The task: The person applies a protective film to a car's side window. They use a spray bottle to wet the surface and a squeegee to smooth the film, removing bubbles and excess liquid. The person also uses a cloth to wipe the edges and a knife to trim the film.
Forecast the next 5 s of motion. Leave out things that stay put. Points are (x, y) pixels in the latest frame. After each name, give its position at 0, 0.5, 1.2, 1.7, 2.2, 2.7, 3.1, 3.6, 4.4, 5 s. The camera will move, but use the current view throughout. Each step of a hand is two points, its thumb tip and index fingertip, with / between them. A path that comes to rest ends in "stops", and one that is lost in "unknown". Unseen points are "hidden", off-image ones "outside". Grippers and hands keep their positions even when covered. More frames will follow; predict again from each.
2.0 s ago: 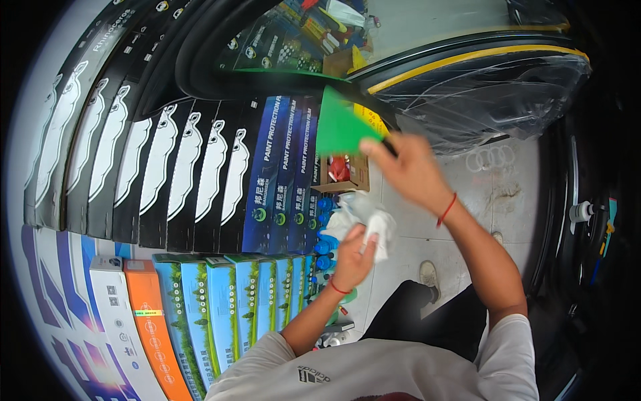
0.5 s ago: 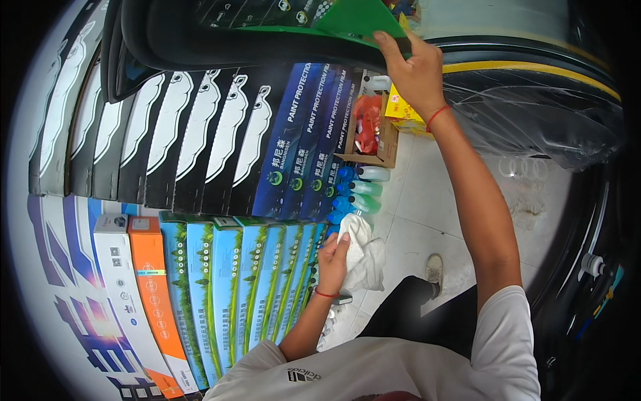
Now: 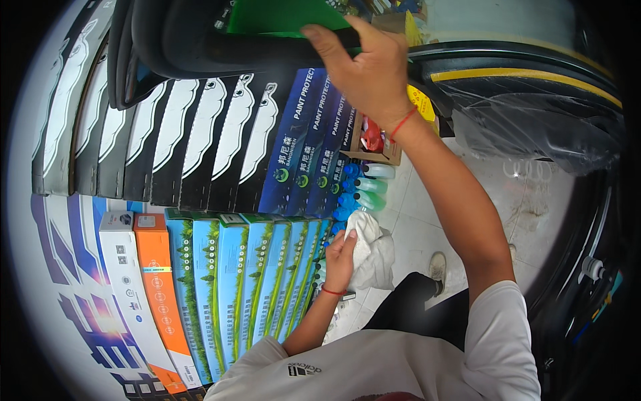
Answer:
green squeegee with black band: (285, 16) (429, 176) (590, 305) hidden hidden hidden hidden hidden hidden hidden
white cloth: (370, 251) (369, 240) (567, 310) hidden hidden hidden hidden hidden hidden hidden
white spray bottle with black trigger: (591, 269) (591, 269) (591, 269) (591, 269) (591, 273) hidden (587, 335) (589, 328) hidden hidden
left hand: (354, 232)/(361, 243) (348, 226)/(363, 221) (575, 306)/(575, 305) (568, 294)/(562, 292) (590, 289)/(587, 284) unknown
right hand: (298, 36)/(322, 34) (434, 199)/(431, 206) (572, 319)/(585, 312) unknown

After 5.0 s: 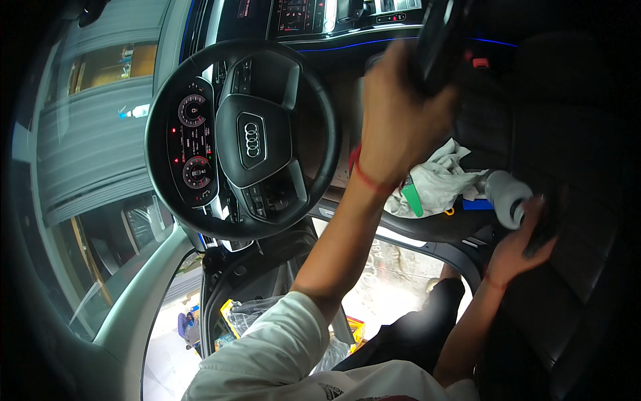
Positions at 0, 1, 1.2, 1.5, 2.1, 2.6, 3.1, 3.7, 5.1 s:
white spray bottle with black trigger: (511, 199) (495, 139) stops
rolled dark window film: (441, 40) (433, 177) (434, 184) (434, 182) (433, 182) (427, 185) (426, 190) (416, 190) (407, 178)
left hand: (454, 87)/(430, 71) (332, 276)/(315, 253) (333, 280)/(317, 256) (333, 283)/(319, 257) (336, 281)/(321, 259) (338, 276)/(325, 256) (341, 280)/(327, 256) stops
right hand: (537, 203)/(558, 189) (354, 55)/(348, 56) (335, 48)/(342, 50) (340, 51)/(344, 50) (355, 61)/(350, 61) (360, 55)/(345, 42) (361, 61)/(355, 60) stops

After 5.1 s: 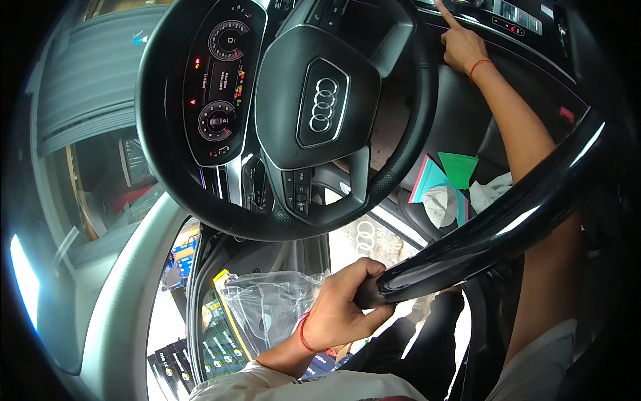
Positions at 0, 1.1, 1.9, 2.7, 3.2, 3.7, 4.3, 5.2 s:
white spray bottle with black trigger: (599, 252) (599, 252) (599, 252) (599, 252) hidden hidden (243, 390) outside
rolled dark window film: (499, 221) (469, 201) (504, 259) (428, 225) (405, 268) (353, 359) (318, 377) (326, 391)
left hand: (387, 307)/(382, 279) (388, 301)/(376, 282) (380, 313)/(372, 286) (379, 324)/(368, 310) (362, 345)/(353, 339) (328, 380)/(319, 374) (322, 400)/(312, 400) outside
right hand: (462, 44)/(454, 41) (440, 28)/(437, 20) outside (534, 179)/(539, 165) (569, 238)/(589, 245) unknown

